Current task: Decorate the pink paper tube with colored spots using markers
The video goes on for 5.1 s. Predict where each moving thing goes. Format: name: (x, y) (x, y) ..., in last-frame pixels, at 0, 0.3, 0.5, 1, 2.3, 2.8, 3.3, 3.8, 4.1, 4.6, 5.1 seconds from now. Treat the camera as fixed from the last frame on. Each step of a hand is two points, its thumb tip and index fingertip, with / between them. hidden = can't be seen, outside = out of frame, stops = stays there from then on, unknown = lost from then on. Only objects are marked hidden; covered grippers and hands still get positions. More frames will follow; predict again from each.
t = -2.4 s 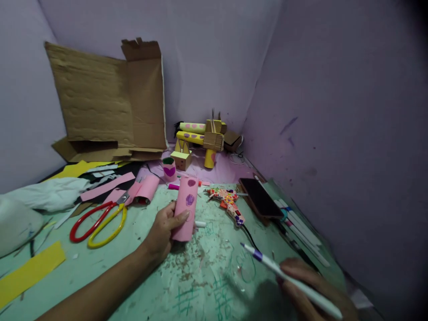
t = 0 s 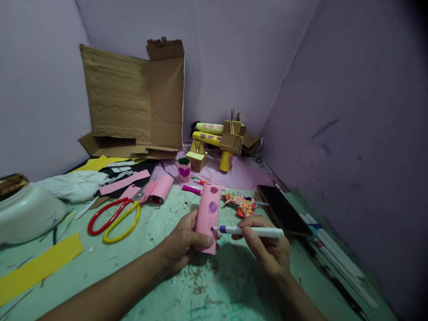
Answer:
pink paper tube with spots: (208, 218) (208, 218) (207, 218) (208, 218) (230, 219) (207, 205) (213, 209) (213, 210) (198, 195) (169, 208) (166, 198)
white marker with purple band: (247, 231) (248, 230) (246, 228) (248, 227) (252, 214) (278, 210) (271, 216) (254, 219) (270, 212) (205, 184) hidden
left hand: (218, 244)/(216, 219) (218, 244)/(216, 219) (217, 245)/(215, 218) (217, 245)/(216, 219) (235, 257)/(230, 221) (215, 227)/(208, 227) (218, 235)/(214, 230) (220, 237)/(217, 228) (203, 220)/(198, 213) (161, 222)/(151, 228) (176, 198)/(181, 193)
right hand: (245, 228)/(237, 232) (247, 226)/(238, 230) (245, 227)/(238, 227) (246, 226)/(239, 228) (236, 226)/(240, 197) (283, 201)/(268, 204) (275, 208)/(263, 212) (252, 216)/(246, 219) (268, 211)/(260, 206) (210, 191)/(204, 181) (211, 193)/(202, 183)

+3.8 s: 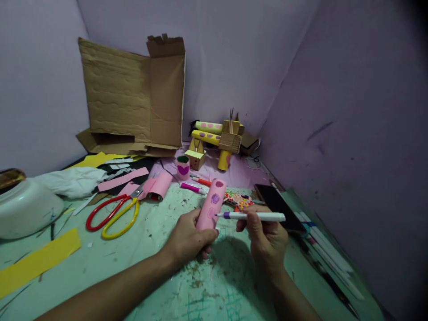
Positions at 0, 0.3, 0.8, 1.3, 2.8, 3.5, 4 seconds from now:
pink paper tube with spots: (211, 207) (198, 192) (168, 205) (166, 195) (171, 209) stops
white marker with purple band: (251, 216) (266, 210) (203, 182) hidden hidden (302, 296) (288, 286)
magenta marker: (192, 187) (192, 187) (192, 187) (191, 185) hidden (280, 289) (274, 285)
left hand: (218, 233)/(215, 224) (201, 217)/(197, 210) (160, 219)/(150, 224) (175, 195)/(180, 191) outside (217, 254)/(209, 252) (222, 255)/(216, 256)
right hand: (249, 213)/(243, 216) (264, 209)/(258, 204) (209, 189)/(202, 179) (209, 191)/(201, 181) unknown

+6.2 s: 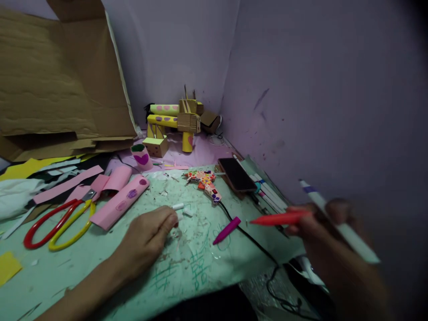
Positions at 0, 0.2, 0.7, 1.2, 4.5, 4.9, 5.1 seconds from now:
white marker with purple band: (338, 221) (283, 232) (272, 236) (275, 245) (265, 241) (273, 230) (271, 221)
red marker: (280, 218) (247, 242) (237, 239) (239, 245) (227, 231) (238, 215) (236, 209)
left hand: (178, 216)/(175, 232) (176, 223)/(177, 226) (180, 231)/(181, 233) (180, 229)/(181, 231) (178, 225)/(183, 227) (181, 218)/(189, 218) (192, 213)/(198, 212)
right hand: (291, 214)/(309, 222) (263, 233)/(283, 238) (253, 239)/(268, 245) (257, 249)/(268, 259) (248, 235)/(254, 245) (247, 225)/(263, 232) (246, 217)/(261, 224)

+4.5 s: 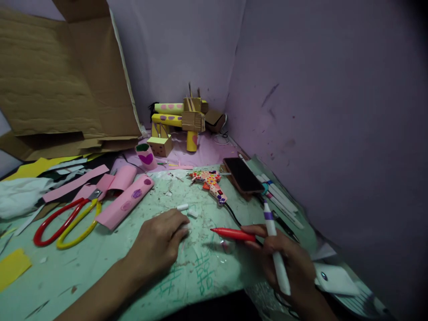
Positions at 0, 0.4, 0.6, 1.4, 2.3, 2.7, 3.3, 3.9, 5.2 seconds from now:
white marker with purple band: (276, 247) (284, 235) (282, 226) (183, 200) (188, 187) (191, 194) (179, 189) (274, 179) (278, 197)
red marker: (234, 234) (246, 217) (243, 211) (160, 204) hidden hidden (154, 200) (165, 210) (259, 268)
white marker cap: (183, 208) hidden hidden hidden (164, 205) (166, 206) (165, 205) (268, 170) hidden
left hand: (184, 226)/(188, 228) (187, 219)/(195, 219) (197, 214)/(204, 213) (159, 210)/(155, 223) (166, 205)/(175, 209) (169, 207)/(178, 206) (165, 209)/(170, 196) (158, 204)/(160, 203) (211, 266)/(212, 264)
right hand: (257, 240)/(263, 251) (256, 229)/(273, 237) (255, 221)/(271, 229) (183, 214)/(180, 206) (196, 172)/(186, 190) (189, 180)/(188, 200) (181, 174)/(181, 194) (295, 205)/(265, 186) (257, 268)/(242, 257)

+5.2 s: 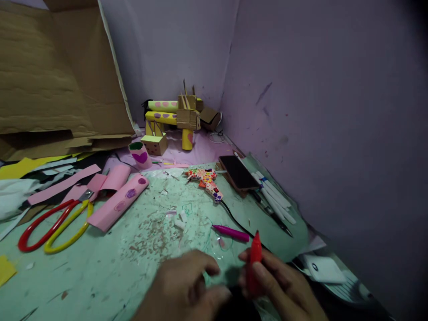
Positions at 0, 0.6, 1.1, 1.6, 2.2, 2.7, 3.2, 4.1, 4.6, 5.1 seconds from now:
red marker: (255, 263) (245, 258) (244, 257) (243, 257) (241, 254) (240, 253) (242, 252) (235, 216) (215, 230) (208, 239)
translucent marker cap: (179, 224) (179, 224) (179, 224) (179, 224) (179, 224) (179, 224) (179, 224) (182, 225) (183, 227) (188, 236)
left hand: (208, 263)/(209, 261) (160, 214)/(160, 217) (162, 215)/(162, 218) (161, 215)/(162, 218) (161, 216)/(161, 218) (162, 216)/(161, 218) (162, 214)/(163, 217) (176, 230)/(182, 234) (180, 226)/(189, 225) (186, 233)/(195, 235)
right hand: (252, 262)/(238, 252) (250, 263)/(244, 260) (250, 262)/(241, 257) (248, 263)/(242, 258) (248, 256)/(241, 252) (246, 255)/(239, 249) (250, 254)/(244, 251) (235, 220)/(227, 218) (220, 235)/(210, 229) (209, 241)/(204, 251)

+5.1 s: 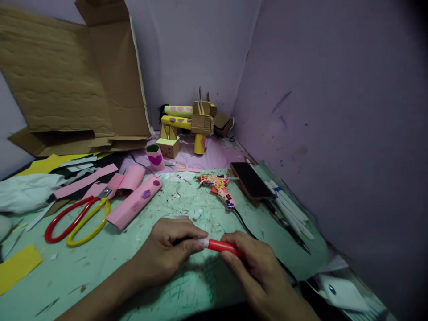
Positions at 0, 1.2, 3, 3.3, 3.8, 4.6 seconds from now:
pink paper tube with spots: (135, 202) (135, 202) (139, 196) (143, 194) (190, 194) (183, 194)
magenta marker: hidden (254, 246) hidden (219, 162) (208, 160) (212, 190)
red marker: (223, 247) (197, 191) stops
translucent marker cap: (203, 243) (184, 197) (184, 197) (184, 197) hidden hidden
left hand: (202, 239)/(211, 242) (197, 216)/(200, 209) (141, 205)/(133, 189) (138, 210)/(143, 187) (193, 218)/(180, 183) (196, 215)/(188, 205)
right hand: (225, 250)/(219, 259) (267, 252)/(254, 247) unknown

